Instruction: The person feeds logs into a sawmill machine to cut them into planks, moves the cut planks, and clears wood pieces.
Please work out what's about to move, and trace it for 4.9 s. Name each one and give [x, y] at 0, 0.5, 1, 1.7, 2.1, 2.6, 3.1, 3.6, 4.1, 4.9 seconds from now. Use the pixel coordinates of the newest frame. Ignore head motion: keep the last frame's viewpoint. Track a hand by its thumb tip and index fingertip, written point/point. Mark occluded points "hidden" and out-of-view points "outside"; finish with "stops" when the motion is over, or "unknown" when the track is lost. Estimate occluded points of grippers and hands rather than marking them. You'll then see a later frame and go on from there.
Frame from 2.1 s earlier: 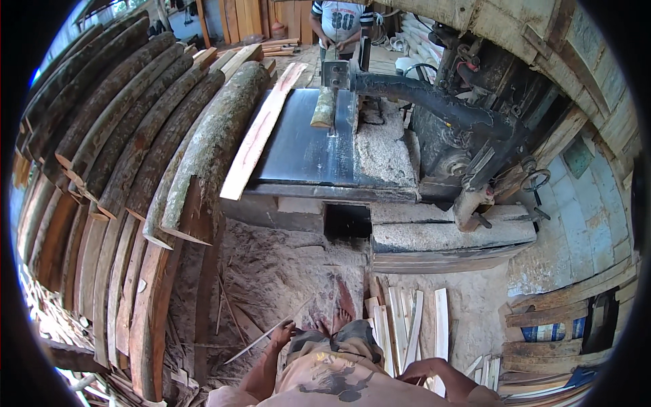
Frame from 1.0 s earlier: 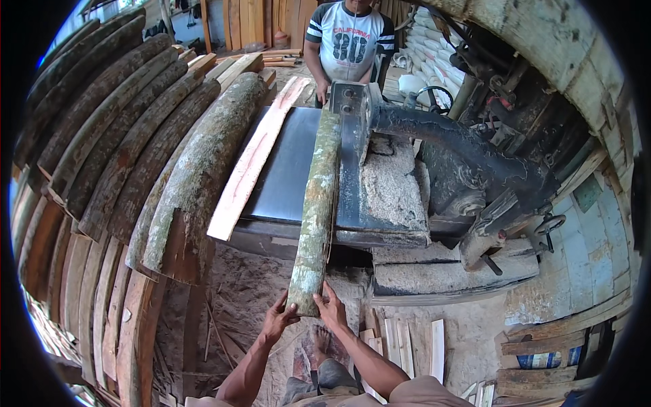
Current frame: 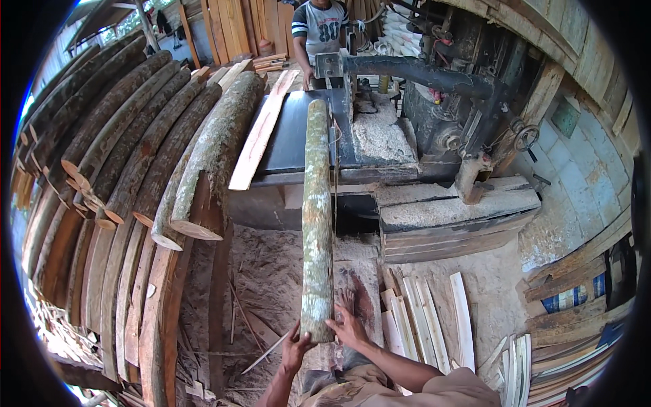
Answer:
green mossy bark slab: [317, 216] [320, 60] [320, 60] [336, 120] [351, 228] [306, 331] [268, 178] [269, 143] [264, 156] [264, 156]
pale slab with whitish bark: [262, 127] [262, 127] [262, 127] [262, 127] [262, 127] [262, 127] [262, 127] [321, 119] [316, 164] [320, 230]
thin bark edging strip: hidden hidden hidden hidden hidden hidden hidden hidden [333, 164] [341, 204]
left hand: [307, 334]/[298, 320] [328, 217]/[315, 211] [273, 339]/[250, 341] [334, 204]/[338, 210] [347, 300]/[347, 293] [318, 377]/[317, 367] [275, 279]/[256, 270] [278, 222]/[261, 205] [312, 268]/[304, 257] [318, 354]/[307, 342]
right hand: [328, 319]/[338, 305] [313, 250]/[317, 251] [344, 240]/[345, 239] [352, 229]/[360, 233] [360, 334]/[369, 329] [339, 400]/[346, 389] [276, 270]/[281, 257] [333, 174]/[338, 170] [327, 226]/[337, 222] [333, 309]/[343, 294]

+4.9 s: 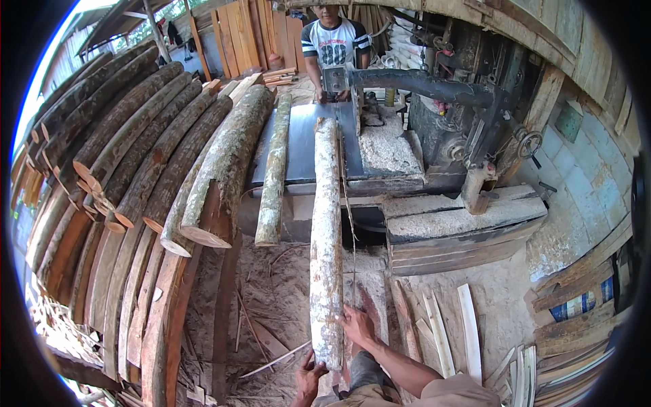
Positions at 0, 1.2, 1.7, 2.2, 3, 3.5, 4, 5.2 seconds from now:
pale slab with whitish bark: [327, 239] [338, 117] [348, 170] [354, 260] [323, 194] [318, 154] stops
thin wood offcut: hidden hidden [334, 167] [338, 247] [318, 297] outside outside hidden
short pale wood sliver: hidden hidden hidden [329, 157] [329, 157] [284, 165] outside hidden
left hand: [322, 362]/[312, 350] [291, 334]/[288, 335] [341, 204]/[337, 213] [351, 300]/[345, 294] [314, 315]/[320, 314] outside outside [281, 328]/[283, 332]
right hand: [338, 316]/[349, 302] [365, 183]/[368, 185] [355, 243]/[367, 242] [362, 372]/[375, 368] [347, 294]/[359, 286] [292, 207]/[298, 202] outside [334, 261]/[336, 261]

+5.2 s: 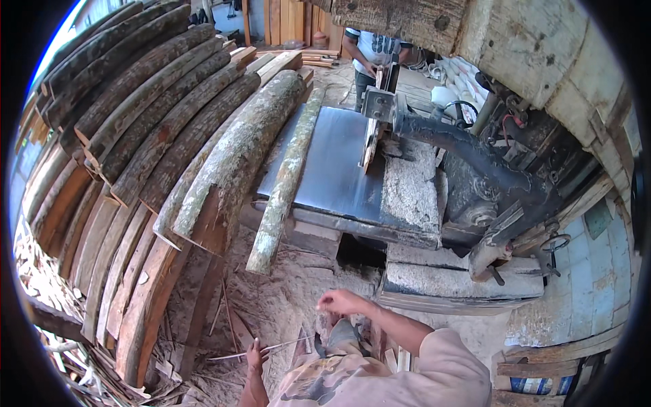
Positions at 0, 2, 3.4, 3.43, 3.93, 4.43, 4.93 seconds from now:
green mossy bark slab: [288, 175] [288, 175] [288, 175] [288, 175] [370, 172] [362, 201] [352, 234]
pale slab with whitish bark: [371, 140] [342, 279] [369, 366] stops
left hand: [257, 339]/[258, 340] [315, 383]/[314, 365] outside outside [337, 267]/[338, 261] [354, 251]/[351, 243] [336, 324]/[333, 307]
right hand: [324, 307]/[325, 304] [302, 404]/[311, 406] outside outside [355, 229]/[366, 229] [342, 303]/[343, 301] [321, 343]/[333, 348]

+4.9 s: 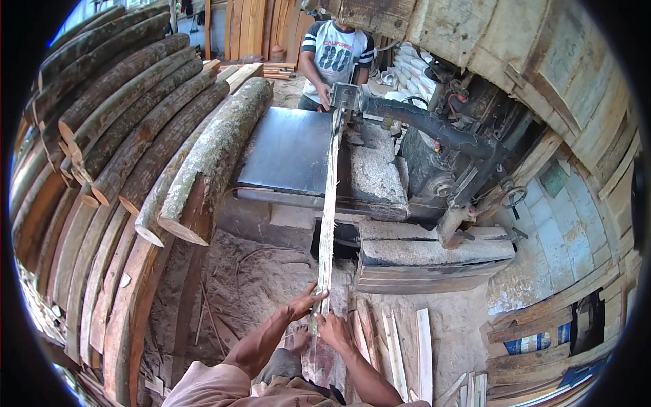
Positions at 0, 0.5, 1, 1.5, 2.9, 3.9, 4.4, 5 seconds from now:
green mossy bark slab: [329, 209] [320, 301] outside outside hidden hidden hidden hidden
brown log with lichen patches: hidden hidden hidden hidden [79, 79] [112, 104] [157, 129] [185, 140]
left hand: [328, 293]/[321, 282] [319, 371]/[312, 352] outside outside unknown
right hand: [318, 314]/[329, 320] [313, 389]/[322, 389] outside outside [62, 87]/[71, 72] [92, 100]/[96, 90] [129, 141]/[144, 130] [143, 154]/[155, 148]

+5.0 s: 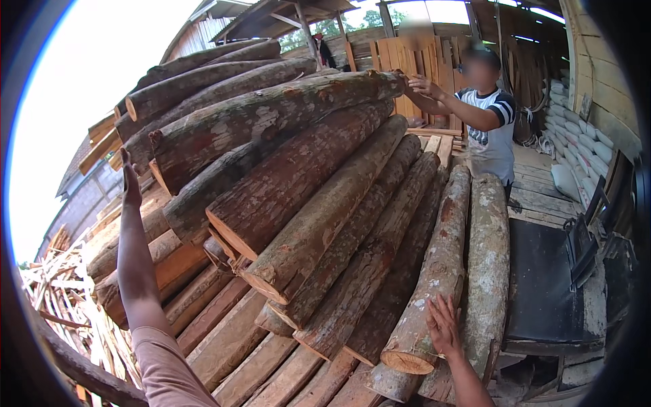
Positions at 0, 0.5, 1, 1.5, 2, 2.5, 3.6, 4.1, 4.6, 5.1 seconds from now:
knotty whitish log: [273, 112] [318, 128] [381, 253] [419, 261] [432, 261] [524, 295] [558, 314] [558, 314] [558, 314] [555, 299]
left hand: [127, 157]/[127, 152] [138, 181]/[167, 168] [321, 370]/[283, 349] [297, 355]/[283, 341] [300, 350]/[310, 329] outside/[437, 399] outside outside [544, 404]/[528, 402] [538, 403]/[523, 392]
right hand: [428, 320]/[432, 302] [395, 322]/[408, 299] [464, 323]/[465, 298] [496, 337]/[507, 326] [475, 359]/[491, 346] [517, 376]/[495, 377] [589, 366]/[592, 362] unknown

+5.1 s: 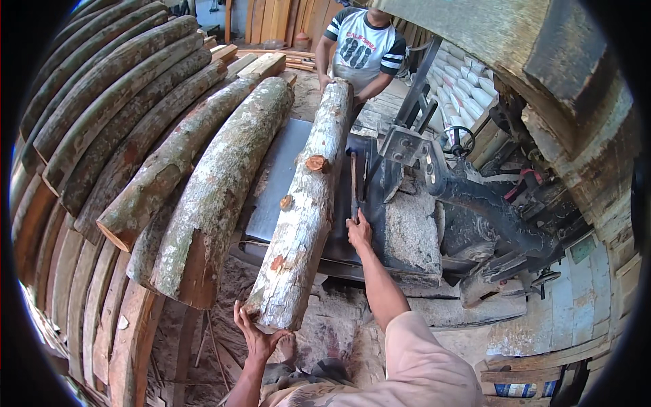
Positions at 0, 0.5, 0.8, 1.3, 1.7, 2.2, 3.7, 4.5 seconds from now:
knotty whitish log: [308, 201] [319, 152] [346, 127] [346, 127] [346, 127] [346, 127] [332, 205] [323, 266]
blue-tipped stick: [354, 186] [368, 237] [378, 199] [404, 318] [476, 320] [488, 302] [488, 302] hidden
left hand: [290, 333]/[238, 308] [313, 232]/[267, 205] [282, 321]/[250, 298] [272, 364]/[266, 360] [311, 383]/[304, 377] [273, 398]/[271, 397] [314, 320]/[314, 304] [291, 389]/[295, 377]
right hand: [345, 227]/[355, 215] [363, 285]/[372, 270] [369, 230]/[375, 218] [393, 358]/[402, 345] [463, 344]/[473, 336] [391, 350]/[395, 341] [353, 296]/[330, 296] [331, 370]/[311, 367]

